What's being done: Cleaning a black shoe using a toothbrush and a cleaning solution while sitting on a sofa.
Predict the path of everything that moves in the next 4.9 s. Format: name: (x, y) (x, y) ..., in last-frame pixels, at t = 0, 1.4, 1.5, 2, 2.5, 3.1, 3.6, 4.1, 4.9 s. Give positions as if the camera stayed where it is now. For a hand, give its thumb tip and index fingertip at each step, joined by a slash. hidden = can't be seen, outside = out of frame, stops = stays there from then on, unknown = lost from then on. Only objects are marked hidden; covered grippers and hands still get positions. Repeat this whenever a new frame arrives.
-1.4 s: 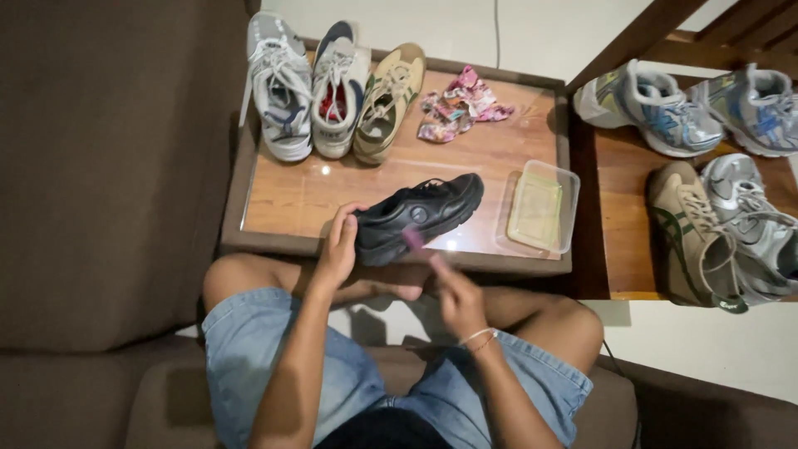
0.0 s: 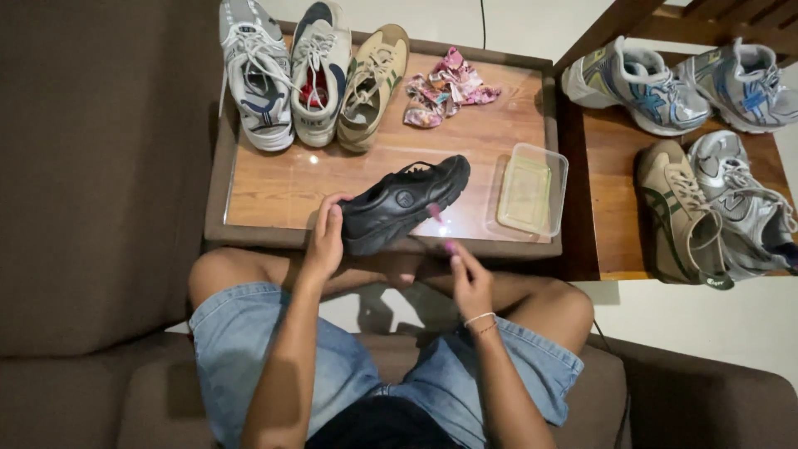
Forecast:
pink toothbrush: (444, 234) (401, 244) (433, 228) (405, 244) (424, 244) (532, 223) (466, 224) (441, 232) (416, 249)
right hand: (453, 260)/(450, 246) (426, 263)/(420, 252) (439, 256)/(436, 244) (427, 265)/(421, 251) (440, 263)/(434, 249) (531, 261)/(536, 229) (477, 264)/(471, 235) (445, 270)/(439, 248) (446, 273)/(433, 247)

